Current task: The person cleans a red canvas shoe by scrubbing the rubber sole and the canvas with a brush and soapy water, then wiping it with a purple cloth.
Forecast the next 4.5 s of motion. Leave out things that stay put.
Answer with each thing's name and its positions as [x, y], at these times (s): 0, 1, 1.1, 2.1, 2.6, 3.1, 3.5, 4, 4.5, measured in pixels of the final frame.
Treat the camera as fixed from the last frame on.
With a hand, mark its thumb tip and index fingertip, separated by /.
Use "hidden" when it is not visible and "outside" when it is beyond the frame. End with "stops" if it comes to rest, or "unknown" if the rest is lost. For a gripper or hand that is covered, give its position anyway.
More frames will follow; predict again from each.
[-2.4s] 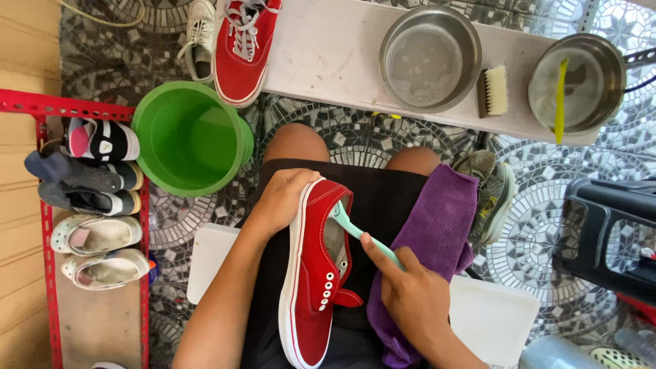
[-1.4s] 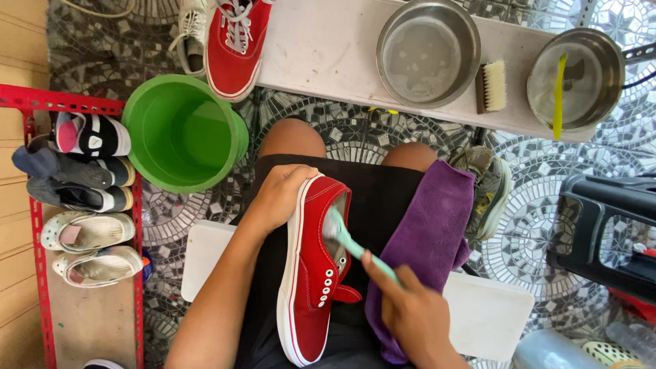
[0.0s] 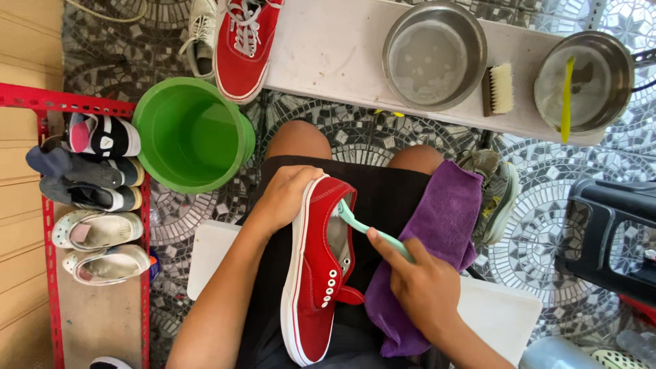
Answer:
mint green long-handled brush: [378, 235] [373, 261] [375, 277] [375, 240] [377, 256] [379, 278] [373, 249] [375, 242] [374, 250]
right hand: [400, 259]/[374, 232] [392, 290]/[371, 257] [399, 306]/[377, 274] [392, 268]/[370, 233] [397, 287]/[376, 254] [395, 307]/[380, 275] [389, 279]/[369, 245] [393, 265]/[371, 235] [392, 280]/[371, 246]

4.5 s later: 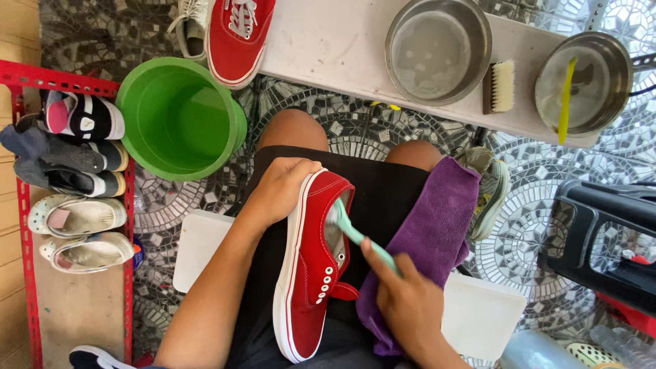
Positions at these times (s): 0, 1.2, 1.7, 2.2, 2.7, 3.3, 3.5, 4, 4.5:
mint green long-handled brush: [370, 246] [367, 253] [369, 273] [370, 275] [365, 256] [366, 246] [369, 276] [366, 260] [509, 234]
right hand: [387, 276]/[367, 242] [383, 284]/[366, 250] [391, 300]/[371, 270] [388, 302]/[370, 272] [381, 288]/[363, 250] [379, 276]/[363, 243] [387, 305]/[369, 272] [383, 294]/[366, 256] [482, 275]/[513, 239]

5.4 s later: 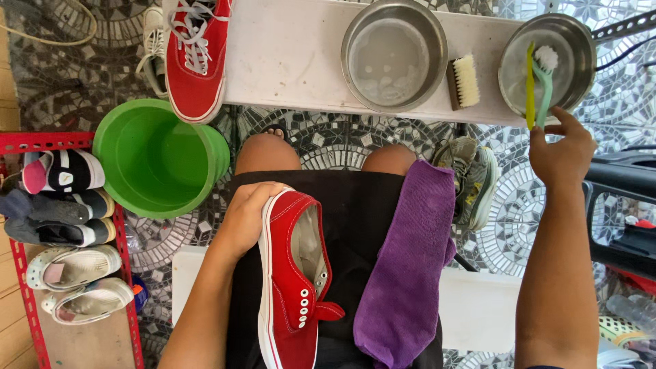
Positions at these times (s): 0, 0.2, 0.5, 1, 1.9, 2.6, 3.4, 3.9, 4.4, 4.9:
red canvas shoe without laces: [291, 278] [291, 280] [290, 284] [291, 292] [291, 295] [296, 292] [296, 289] [299, 286] [296, 289] [292, 286]
purple cloth: [407, 264] [407, 264] [407, 264] [360, 295] [341, 296] [372, 247] [368, 288] [338, 269] [342, 282] [398, 285]
left hand: [277, 186]/[288, 207] [276, 186]/[293, 203] [275, 186]/[281, 208] [282, 190]/[276, 215] [289, 197]/[303, 209] [297, 193]/[282, 215] [288, 187]/[276, 210] [293, 183]/[296, 204] [297, 191]/[299, 208] [283, 187]/[272, 212]
right hand: [538, 127]/[552, 108] [541, 130]/[563, 111] [491, 185]/[494, 194] [382, 262]/[374, 253] [319, 294]/[315, 279] [325, 264]/[313, 238] [407, 268]/[378, 274] [326, 248]/[322, 212] [335, 227]/[343, 212] [417, 253]/[412, 232]

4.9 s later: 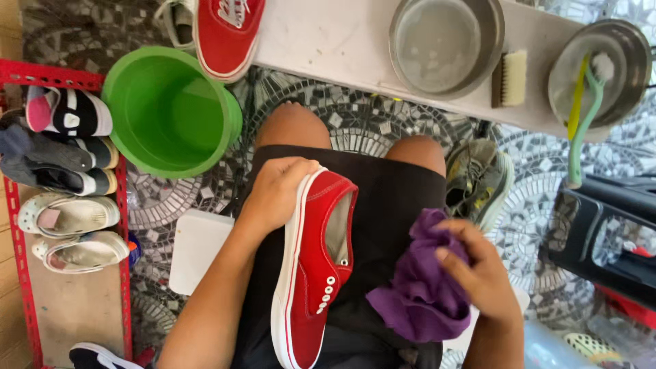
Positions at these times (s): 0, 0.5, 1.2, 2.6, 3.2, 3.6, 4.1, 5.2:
red canvas shoe without laces: [310, 266] [307, 266] [302, 267] [293, 292] [316, 288] [309, 275] [316, 278] [293, 265]
purple cloth: [424, 282] [416, 268] [428, 246] stops
left hand: [312, 163]/[298, 187] [307, 167]/[322, 178] [294, 175]/[316, 185] [266, 316]/[283, 211] [318, 345]/[318, 229] [289, 309]/[312, 198] [308, 307]/[321, 211] [259, 283]/[298, 195]
right hand: [440, 250]/[436, 229] [419, 231]/[424, 205] [338, 353]/[355, 359] [376, 320]/[401, 276] [360, 285]/[368, 299] [355, 282]/[366, 297] [364, 274]/[372, 285] [340, 276]/[352, 279]

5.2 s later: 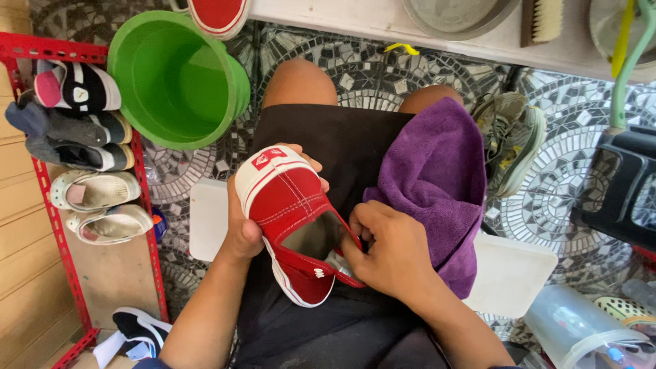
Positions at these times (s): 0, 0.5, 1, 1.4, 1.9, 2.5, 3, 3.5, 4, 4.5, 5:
red canvas shoe without laces: [296, 223] [306, 213] [290, 214] [290, 212] [291, 208] [290, 211] [290, 208] [290, 207] [291, 210] [298, 232] [300, 234]
mint green long-handled brush: [627, 65] [627, 65] [632, 64] outside [646, 74] outside [648, 82] outside [571, 127] [399, 191] [390, 198]
left hand: [251, 234]/[297, 150] [258, 196]/[297, 168] [272, 148]/[318, 159] [287, 138]/[325, 167] [293, 132]/[330, 167] [303, 125]/[320, 188] [306, 121]/[333, 172] [306, 120]/[329, 180] [300, 125]/[335, 172] [306, 153]/[340, 195] [304, 155]/[319, 212]
right hand: [348, 236]/[360, 239] [507, 174]/[493, 175] [622, 86]/[651, 71] [637, 83]/[647, 74] [618, 91]/[639, 86] [638, 98]/outside [636, 97]/[654, 81] [647, 105]/outside [557, 153]/[557, 142] [397, 193]/[381, 181] [372, 204]/[397, 190]

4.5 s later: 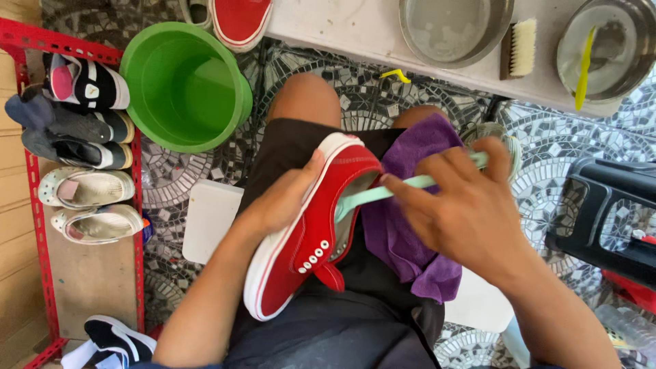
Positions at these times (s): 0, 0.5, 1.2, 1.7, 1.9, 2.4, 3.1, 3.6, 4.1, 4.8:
red canvas shoe without laces: [305, 227] [307, 228] [311, 228] [313, 227] [313, 229] [316, 225] [314, 223] [314, 223] [294, 185] [296, 155]
mint green long-handled brush: [405, 186] [396, 192] [403, 180] [377, 213] [391, 193] [397, 186] [377, 218] [394, 199] [338, 187] [359, 146]
left hand: [319, 152]/[345, 195] [316, 156]/[326, 209] [324, 156]/[335, 210] [327, 158]/[330, 212] [325, 159]/[330, 214] [327, 154]/[320, 208] [320, 163]/[341, 195] [279, 202]/[328, 190] [321, 126]/[310, 170] [372, 84]/[335, 128]
right hand: [400, 192]/[387, 180] [378, 200]/[399, 191] [390, 188]/[408, 182] [363, 231]/[379, 215] [379, 206]/[398, 200] [375, 197]/[401, 192] [392, 222]/[374, 218] [394, 195]/[517, 101] [363, 167]/[364, 169] [382, 131]/[384, 130]

